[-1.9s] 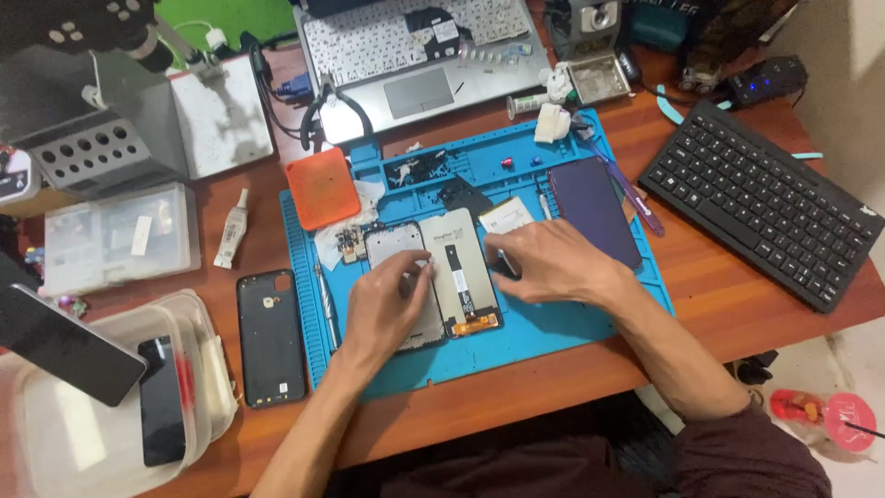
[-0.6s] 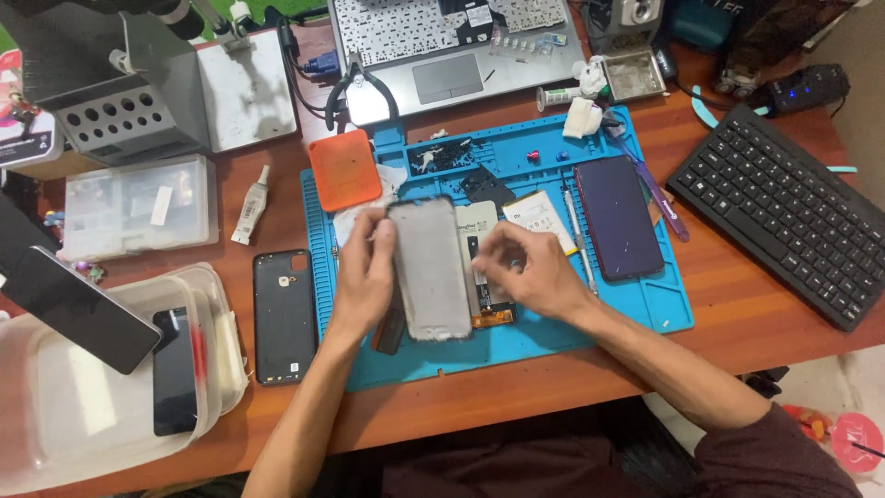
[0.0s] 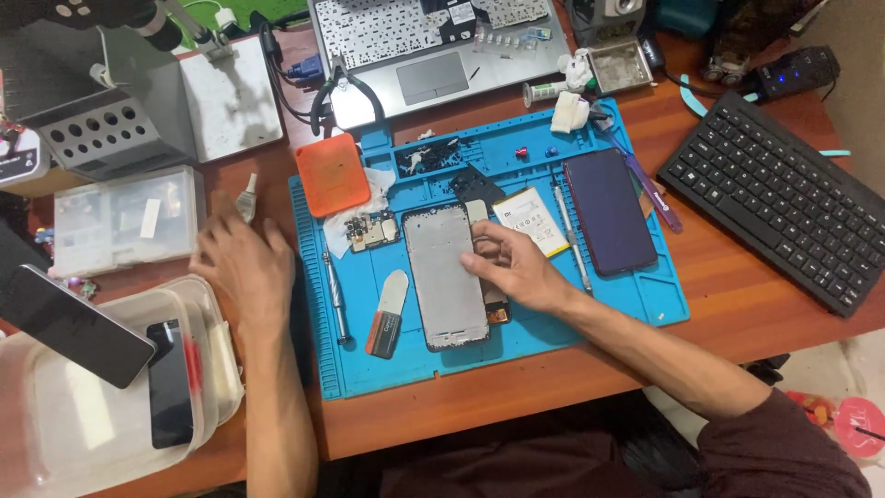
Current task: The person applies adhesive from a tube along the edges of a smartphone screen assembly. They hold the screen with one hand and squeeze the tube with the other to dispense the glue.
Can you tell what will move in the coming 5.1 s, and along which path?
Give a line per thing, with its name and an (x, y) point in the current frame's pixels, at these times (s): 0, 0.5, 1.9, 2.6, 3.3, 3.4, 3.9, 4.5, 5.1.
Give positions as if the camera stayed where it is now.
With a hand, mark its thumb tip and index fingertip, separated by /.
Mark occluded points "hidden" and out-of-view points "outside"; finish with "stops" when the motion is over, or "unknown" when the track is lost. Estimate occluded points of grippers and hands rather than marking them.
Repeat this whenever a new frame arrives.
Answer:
grey smartphone frame with black rim: (445, 277) (448, 275) (451, 290) (455, 278) (462, 263) (463, 262) (462, 269) (452, 280) (460, 286)
white B-7000 glue tube: (245, 205) (262, 202) (446, 262) (450, 255) (458, 238) (460, 235) (458, 239) (430, 262) (434, 261)
small white glue cap: (252, 183) (260, 171) (405, 254) (407, 254) hidden hidden hidden hidden (338, 259)
left hand: (269, 226)/(224, 197) (272, 213)/(258, 207) (400, 243)/(404, 262) (394, 239)/(399, 275) (352, 220)/(365, 252) (353, 218)/(358, 249) (403, 249)/(405, 212) (422, 261)/(424, 253) (460, 279)/(457, 266)
right hand: (455, 259)/(455, 246) (459, 263)/(456, 198) (453, 270)/(451, 276) (460, 259)/(456, 265) (465, 238)/(461, 254) (469, 233)/(462, 251) (471, 235)/(462, 253) (453, 271)/(445, 259) (458, 269)/(458, 280)

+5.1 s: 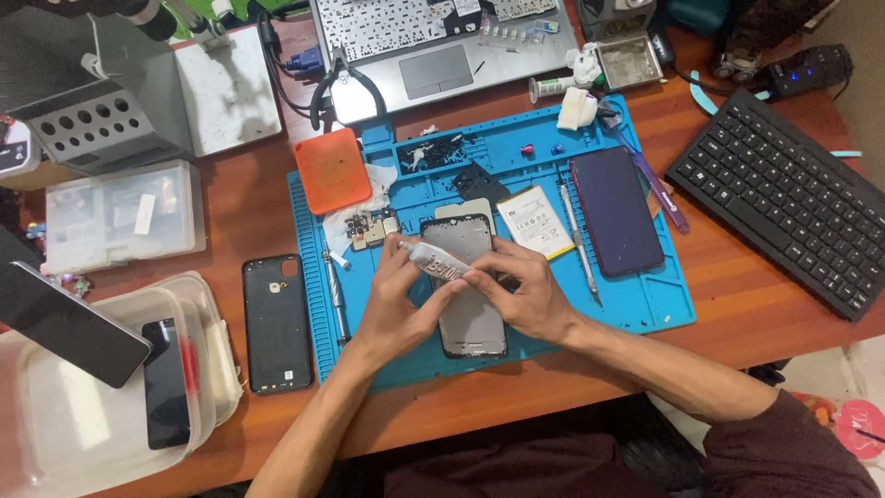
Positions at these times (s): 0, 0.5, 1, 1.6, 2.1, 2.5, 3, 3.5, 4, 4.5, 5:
grey smartphone frame with black rim: (465, 288) (457, 293) (456, 296) (450, 301) (461, 283) (463, 282) (475, 274) (470, 278) (463, 277) (491, 263) (487, 265)
white B-7000 glue tube: (438, 263) (435, 275) (433, 275) (431, 277) (451, 252) (451, 253) (466, 249) (470, 251) (423, 246) (411, 234) (407, 218)
left hand: (464, 280)/(461, 267) (440, 266)/(446, 252) (428, 257)/(442, 251) (424, 256)/(440, 255) (465, 273)/(453, 270) (468, 281)/(450, 285) (460, 274)/(450, 291) (461, 275)/(454, 286) (417, 258)/(430, 265) (405, 248)/(421, 243) (397, 231)/(403, 221)
right hand: (463, 270)/(462, 281) (457, 277)/(462, 290) (458, 280)/(461, 292) (452, 291)/(456, 294) (471, 265)/(476, 282) (474, 262)/(472, 281) (474, 265)/(474, 261) (474, 269)/(477, 270) (462, 268)/(486, 195) (478, 226)/(469, 225) (491, 235)/(465, 227)

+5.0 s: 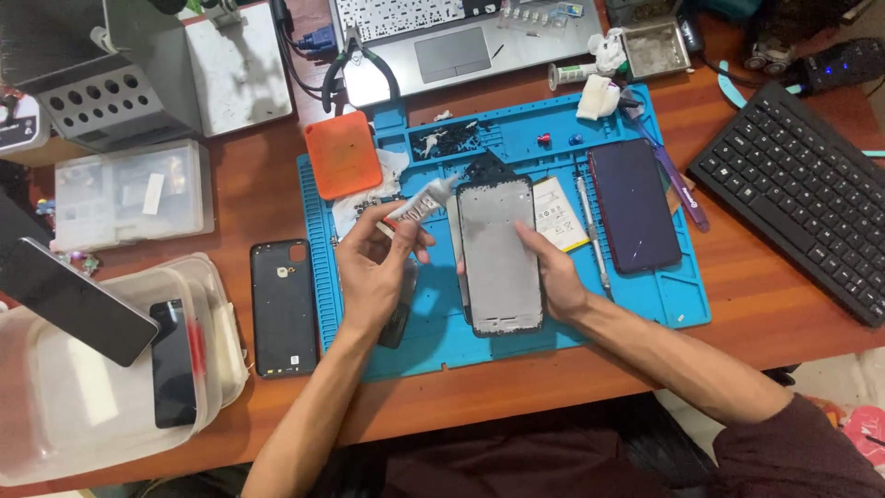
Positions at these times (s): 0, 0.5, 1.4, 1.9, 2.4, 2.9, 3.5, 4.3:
grey smartphone frame with black rim: (499, 257) (493, 284) (492, 293) (491, 299) stops
white B-7000 glue tube: (419, 206) (393, 210) (395, 230) (391, 227) (387, 243) (390, 245) stops
left hand: (409, 219)/(415, 209) (369, 204)/(395, 203) (371, 205)/(397, 212) (409, 221)/(412, 223) (424, 233)/(427, 230) stops
right hand: (505, 227)/(478, 217) (512, 220)/(443, 259) (501, 238)/(446, 283) (464, 261)/(445, 254) (456, 264)/(453, 246) (456, 271)/(449, 250) stops

